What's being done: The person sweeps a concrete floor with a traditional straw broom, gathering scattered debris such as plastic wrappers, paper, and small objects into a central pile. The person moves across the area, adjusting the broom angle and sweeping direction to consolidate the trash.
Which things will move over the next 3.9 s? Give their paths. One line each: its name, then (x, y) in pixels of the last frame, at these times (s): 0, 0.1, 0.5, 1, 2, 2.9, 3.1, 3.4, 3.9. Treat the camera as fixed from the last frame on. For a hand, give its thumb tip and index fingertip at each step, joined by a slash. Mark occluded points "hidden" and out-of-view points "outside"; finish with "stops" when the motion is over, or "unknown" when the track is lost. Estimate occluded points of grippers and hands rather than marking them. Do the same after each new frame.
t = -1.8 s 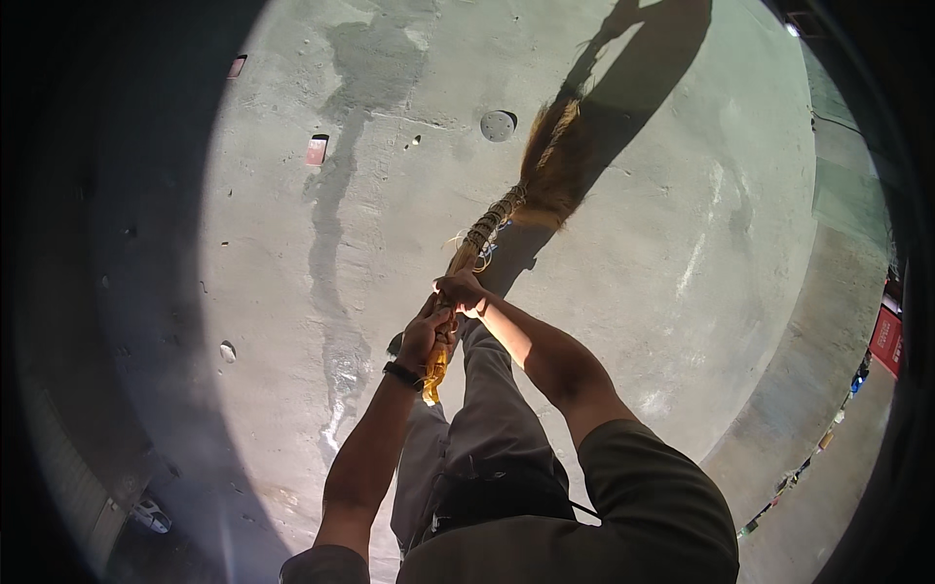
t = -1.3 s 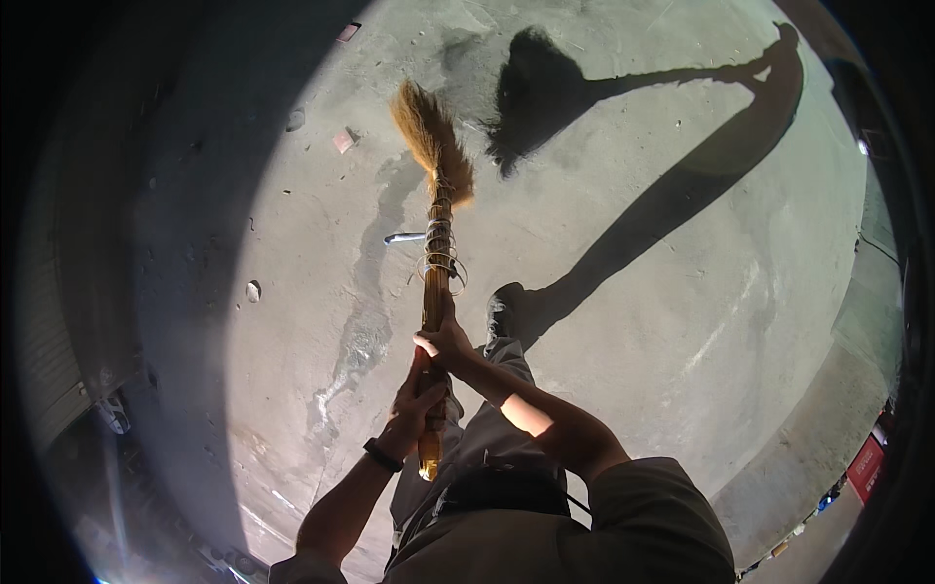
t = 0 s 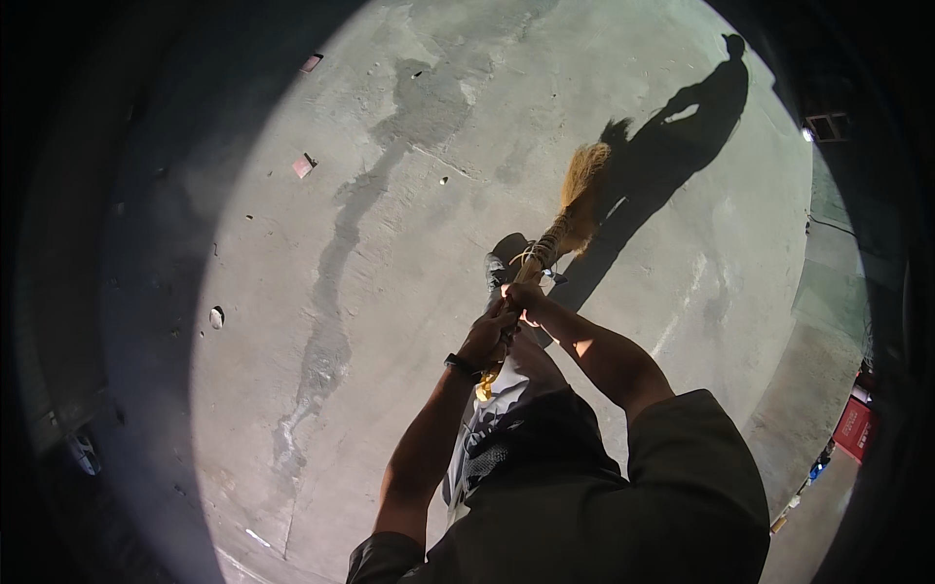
straw broom: (544, 255) (511, 238) (339, 181) (535, 87) (683, 228) (502, 116) (627, 140) (712, 201) (562, 75)
left hand: (511, 318)/(514, 305) (490, 298)/(492, 292) (404, 243)/(368, 233) (354, 363)/(352, 366) (437, 201)/(435, 203) (487, 192)/(498, 213) (601, 205)/(605, 213) (699, 220)/(694, 221) (597, 122)/(583, 118)
right hand: (499, 293)/(507, 295) (471, 293)/(476, 291) (350, 241)/(348, 223) (586, 149)/(582, 115) (669, 248)/(670, 251) (488, 170)/(497, 153) (584, 177)/(606, 175) (678, 212)/(677, 218) (549, 99)/(542, 103)

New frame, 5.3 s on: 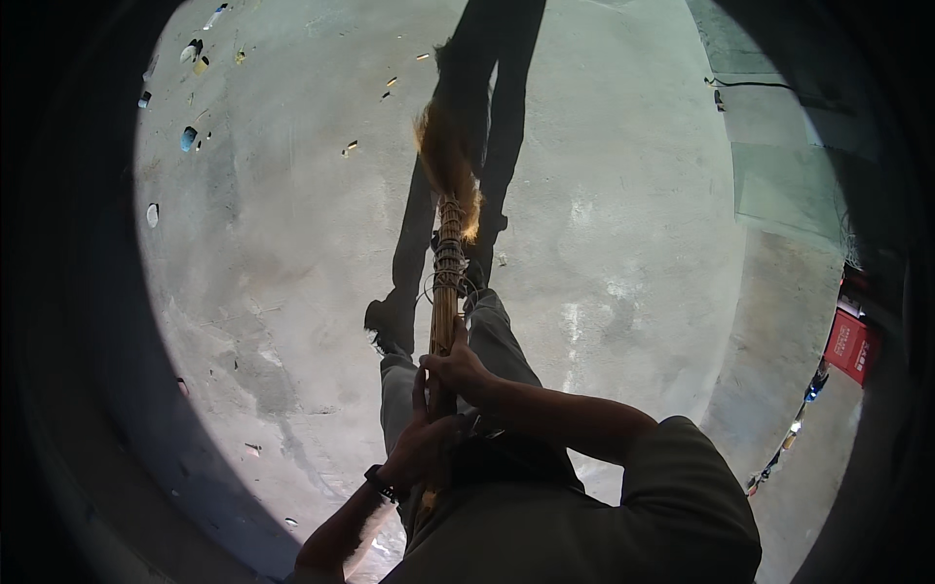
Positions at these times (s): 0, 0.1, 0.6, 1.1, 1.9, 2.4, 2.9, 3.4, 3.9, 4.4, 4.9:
straw broom: (449, 270) (535, 238) (336, 286) (343, 204) outside outside outside outside outside outside outside
left hand: (448, 422)/(414, 377) (533, 350)/(507, 314) (403, 366)/(372, 352) (371, 295)/(382, 291) outside outside outside outside outside outside outside
right hand: (417, 364)/(447, 324) (505, 303)/(522, 280) (350, 354)/(346, 329) (417, 227)/(379, 211) outside unknown

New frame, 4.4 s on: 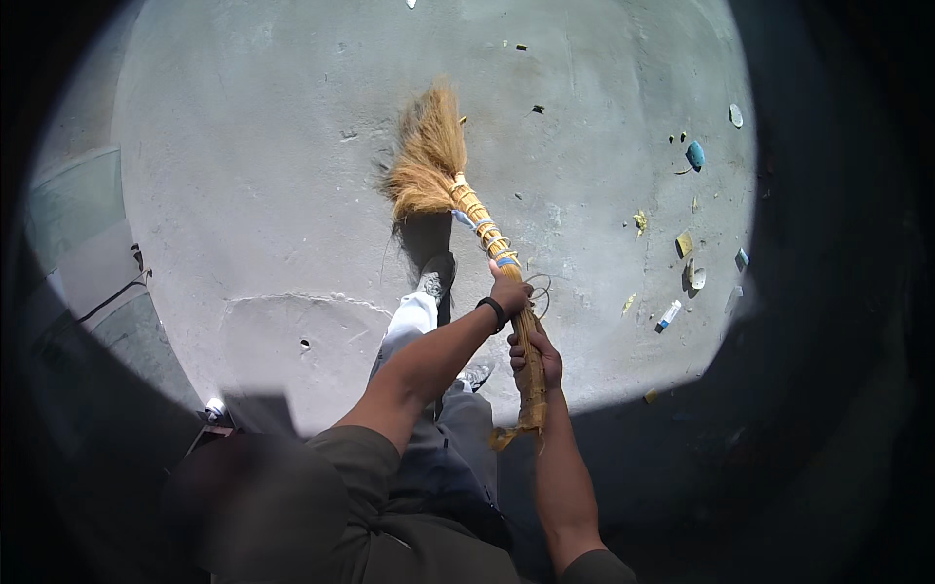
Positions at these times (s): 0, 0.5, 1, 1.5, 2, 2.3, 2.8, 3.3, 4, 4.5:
straw broom: (497, 248) (499, 259) (588, 306) (546, 356) (694, 348) (630, 245) (391, 85) (651, 83) (652, 48) outside
left hand: (526, 289)/(493, 268) (534, 326)/(487, 290) (600, 343)/(575, 317) (566, 384)/(533, 369) (688, 390)/(673, 357) (647, 294)/(608, 259) (433, 113)/(411, 117) (673, 138)/(628, 107) (675, 100)/(632, 82) outside
right hand: (529, 331)/(521, 312) (545, 392)/(538, 358) (612, 386)/(608, 365) (603, 433)/(591, 408) (682, 435)/(691, 411) (667, 375)/(663, 332) (452, 125)/(452, 123) (672, 170)/(677, 162) (706, 94)/(697, 104) outside/(678, 3)

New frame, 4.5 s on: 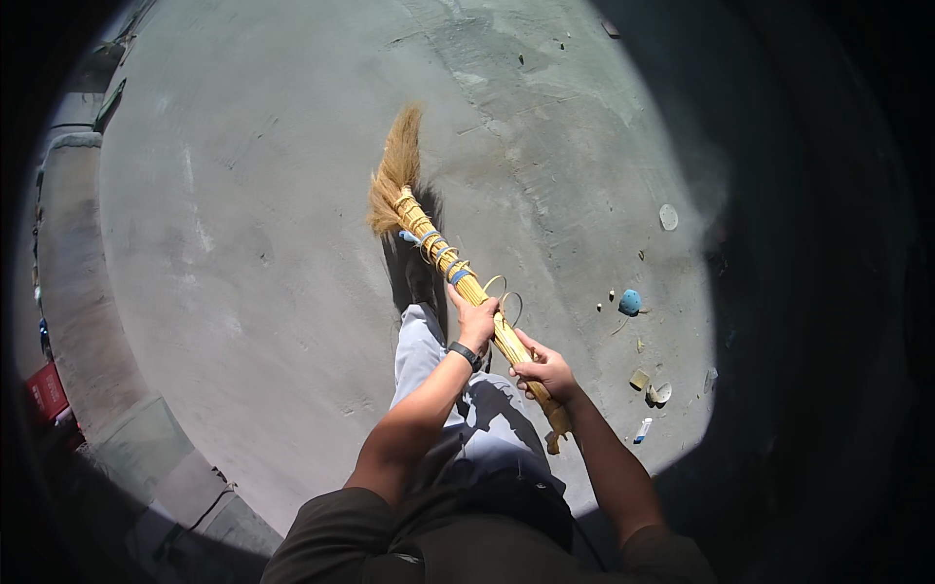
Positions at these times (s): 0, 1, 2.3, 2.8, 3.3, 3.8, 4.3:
straw broom: (450, 264) (429, 184) (636, 60) (445, 21) (594, 30) (529, 53) (693, 76)
left hand: (493, 301)/(450, 284) (470, 212)/(438, 213) (657, 91)/(620, 88) (469, 47)/(452, 50) (612, 61)/(585, 65) (562, 90)/(545, 92) (548, 119)/(541, 114)
right hand: (513, 368)/(515, 332) (496, 228)/(490, 221) (660, 81)/(667, 88) (487, 27)/(488, 38) (601, 40)/(613, 49) (570, 72)/(574, 75) (673, 168)/(691, 153)

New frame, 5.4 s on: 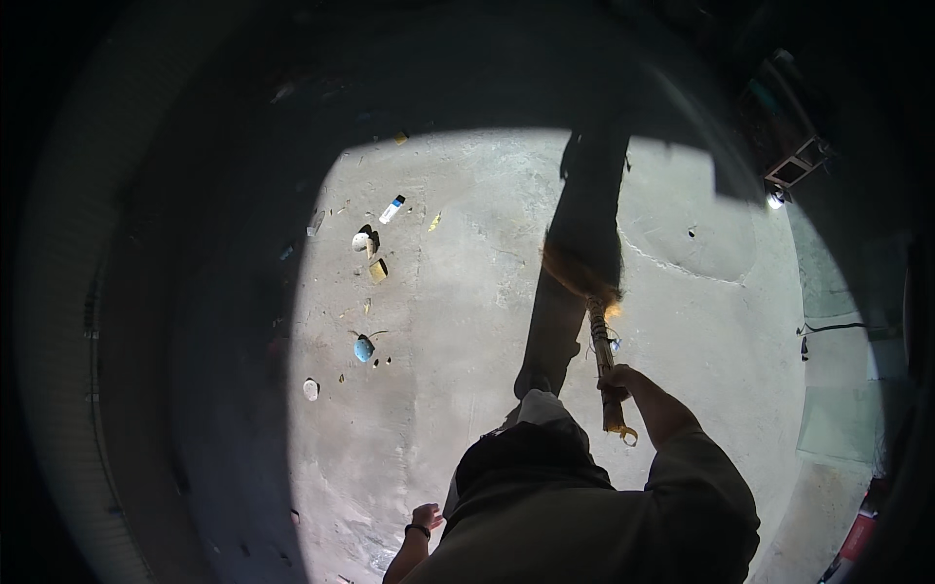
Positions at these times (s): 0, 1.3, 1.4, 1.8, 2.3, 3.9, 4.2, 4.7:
straw broom: (602, 339) (403, 228) (385, 225) (453, 165) (537, 108) outside outside outside
small white and blue box: (392, 209) (392, 209) (354, 211) hidden hidden hidden hidden hidden
left hand: (437, 504)/(436, 500) (436, 387)/(434, 395) (461, 409)/(460, 417) (463, 309)/(465, 312) (412, 255)/(412, 256) (339, 48)/(340, 49) (335, 52)/(336, 52) (287, 46)/(287, 49)
right hand: (594, 385)/(605, 382) (394, 254)/(405, 254) (390, 239)/(391, 239) (497, 188)/(490, 175) (545, 124)/(549, 120) outside/(445, 1) outside outside

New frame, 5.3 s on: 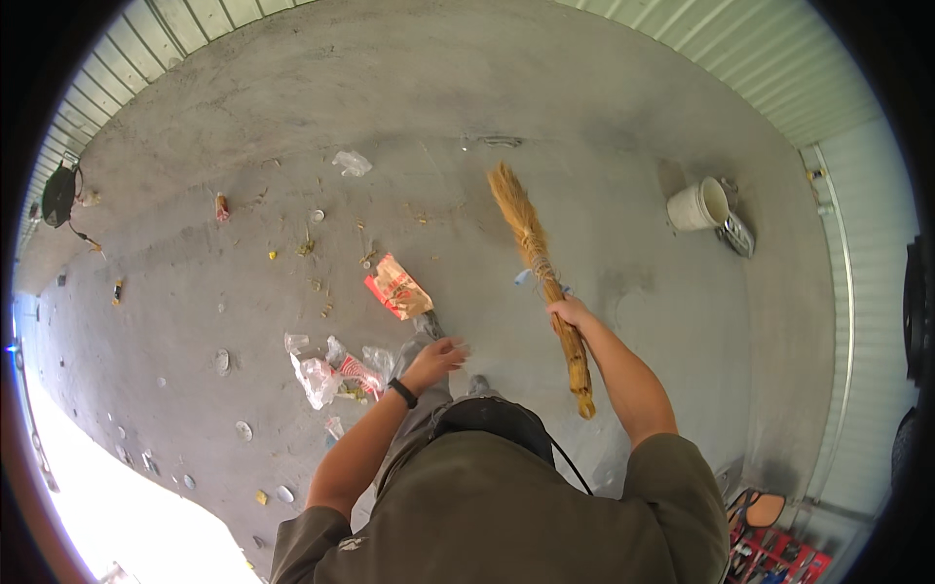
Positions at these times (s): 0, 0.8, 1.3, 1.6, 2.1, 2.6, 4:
straw broom: (548, 285) (371, 182) (433, 133) (356, 174) (362, 154) (363, 141) (251, 203)
crumpled clear plastic bag: (352, 162) (321, 166) (265, 244) stops
left hand: (463, 350)/(464, 342) (385, 215)/(385, 217) (432, 146)/(433, 149) (357, 199)/(350, 208) (369, 178)/(371, 179) (399, 165)/(385, 178) (244, 233)/(248, 229)
right hand: (548, 309)/(549, 305) (362, 234)/(383, 213) (426, 165)/(445, 160) (350, 221)/(368, 205) (360, 194)/(364, 182) (388, 186)/(388, 162) (266, 241)/(264, 228)

